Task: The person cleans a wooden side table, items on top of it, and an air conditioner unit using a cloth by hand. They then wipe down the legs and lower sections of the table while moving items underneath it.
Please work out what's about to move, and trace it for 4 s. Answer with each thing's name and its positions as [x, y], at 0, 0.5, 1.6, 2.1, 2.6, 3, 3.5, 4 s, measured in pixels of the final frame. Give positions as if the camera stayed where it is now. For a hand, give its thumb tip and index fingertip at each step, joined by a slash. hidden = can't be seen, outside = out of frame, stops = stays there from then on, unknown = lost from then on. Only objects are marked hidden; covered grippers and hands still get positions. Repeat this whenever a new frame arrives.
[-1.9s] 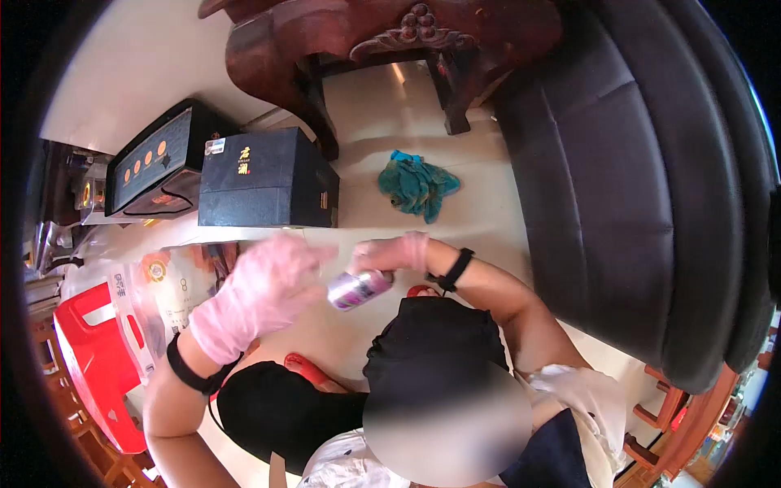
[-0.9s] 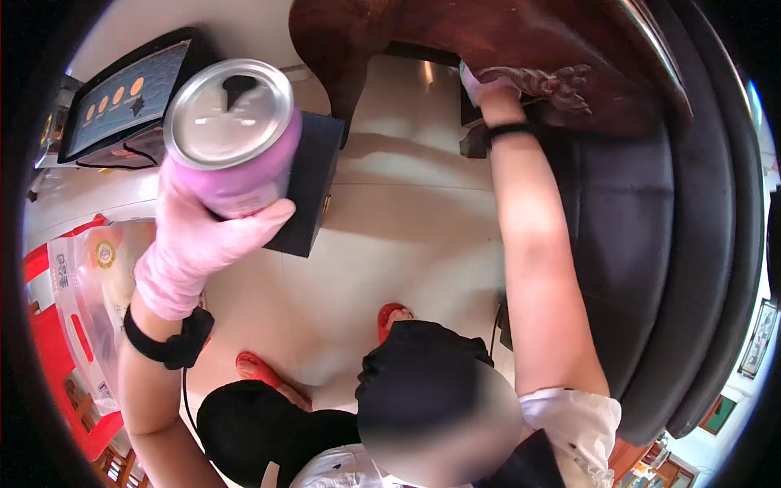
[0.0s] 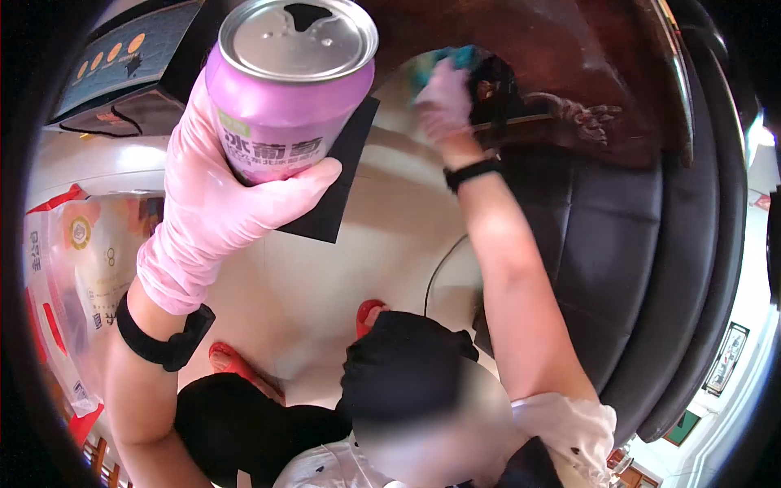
purple drink can: [288, 91] [309, 92] [297, 87] [287, 102] [300, 90] [290, 93] [280, 82] [255, 87]
teal cleaning cloth: [442, 65] [442, 165] hidden [486, 49] [505, 87] [515, 81] [514, 103] [497, 100]
left hand: [326, 170]/[289, 57] [323, 154]/[277, 55] [320, 156]/[303, 48] [313, 144]/[287, 77] [329, 155]/[292, 63] [332, 158]/[293, 63] [328, 147]/[292, 56] [299, 145]/[270, 71]
right hand: [435, 64]/[450, 63] [464, 110]/[469, 107] [457, 58]/[459, 56] [493, 66]/[498, 61] [525, 47]/[530, 29] [529, 70]/[536, 59] [523, 71]/[534, 52] [497, 86]/[494, 75]

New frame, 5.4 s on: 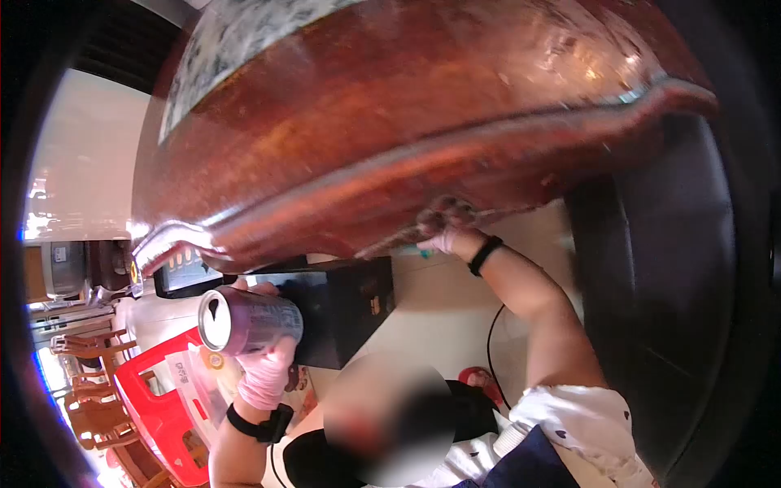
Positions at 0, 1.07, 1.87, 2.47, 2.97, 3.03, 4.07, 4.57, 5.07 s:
teal cleaning cloth: [427, 250] [493, 238] [465, 290] [508, 235] [475, 246] [496, 204] [540, 181] [534, 186] [441, 326]
right hand: [429, 242]/[427, 237] [479, 253]/[483, 247] [484, 283]/[484, 263] [508, 254]/[503, 245] [468, 231]/[468, 215] [466, 204]/[470, 189] [538, 196]/[543, 191] [541, 202]/[542, 185] [473, 319]/[454, 304]

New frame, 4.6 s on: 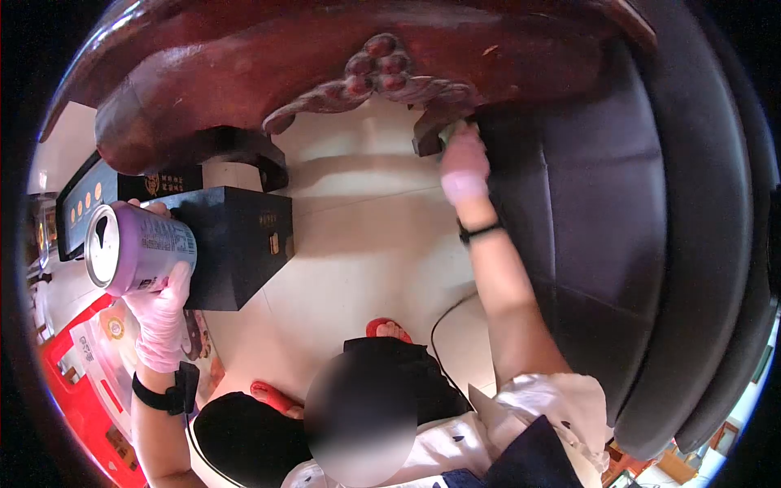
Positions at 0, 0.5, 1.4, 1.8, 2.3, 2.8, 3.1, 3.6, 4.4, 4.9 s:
teal cleaning cloth: [449, 133] [346, 275] [352, 192] [404, 143] [376, 177] [347, 214] [350, 212] [355, 209] [317, 185] hidden
right hand: [454, 148]/[457, 133] [379, 264]/[360, 247] [334, 214]/[337, 192] [375, 151]/[386, 139] [348, 145]/[350, 137] [348, 215]/[345, 222] [337, 100]/[325, 103] [343, 206]/[328, 207] [312, 187]/[309, 186] [365, 126]/[369, 121]

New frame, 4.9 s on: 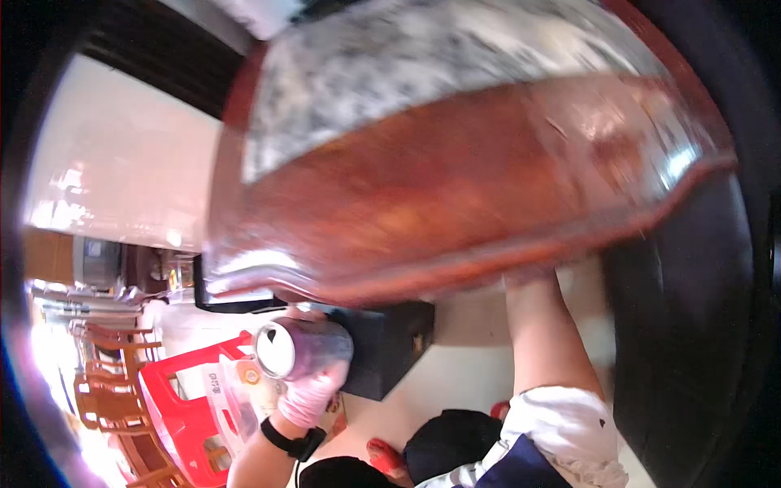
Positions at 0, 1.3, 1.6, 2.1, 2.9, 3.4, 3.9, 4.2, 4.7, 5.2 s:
purple drink can: [304, 348] [329, 366] [339, 369] [274, 347] [263, 366] [296, 396] [404, 374] [433, 385] [358, 402] [364, 387]
teal cleaning cloth: hidden hidden [428, 250] [440, 304] [461, 410] [476, 410] [476, 410] [476, 410] [476, 410] [463, 413]
dark box with gold lettering: [384, 345] [384, 345] [384, 345] [384, 345] [384, 345] [362, 356] [469, 316] [487, 260] [484, 228] [478, 246]
left hand: [344, 361]/[300, 308] [341, 383]/[308, 323] [344, 387]/[321, 327] [313, 360]/[275, 320] [258, 385]/[264, 340] [291, 424]/[298, 361] [407, 419]/[418, 342] [435, 429]/[439, 364] [373, 435]/[366, 381] [373, 407]/[367, 373]
right hand: [497, 223]/[501, 216] [413, 216]/[411, 208] [439, 232]/[434, 222] [464, 275]/[455, 266] [464, 403]/[454, 384] [399, 390]/[422, 318] [494, 353]/[540, 266] [508, 304]/[534, 224] [481, 243]/[514, 221] [474, 412]/[452, 387]

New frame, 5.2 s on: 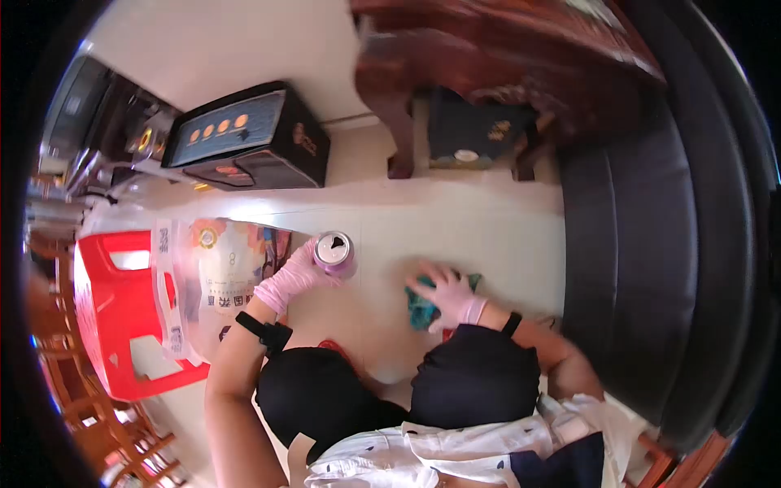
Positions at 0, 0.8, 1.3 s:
purple drink can: [336, 255] [291, 325] [291, 313]
teal cleaning cloth: [433, 299] [362, 128] [343, 137]
left hand: [342, 280]/[341, 241] [300, 343]/[301, 316] [304, 330]/[303, 302]
right hand: [435, 312]/[417, 280] [369, 146]/[376, 132] [348, 136]/[358, 122]

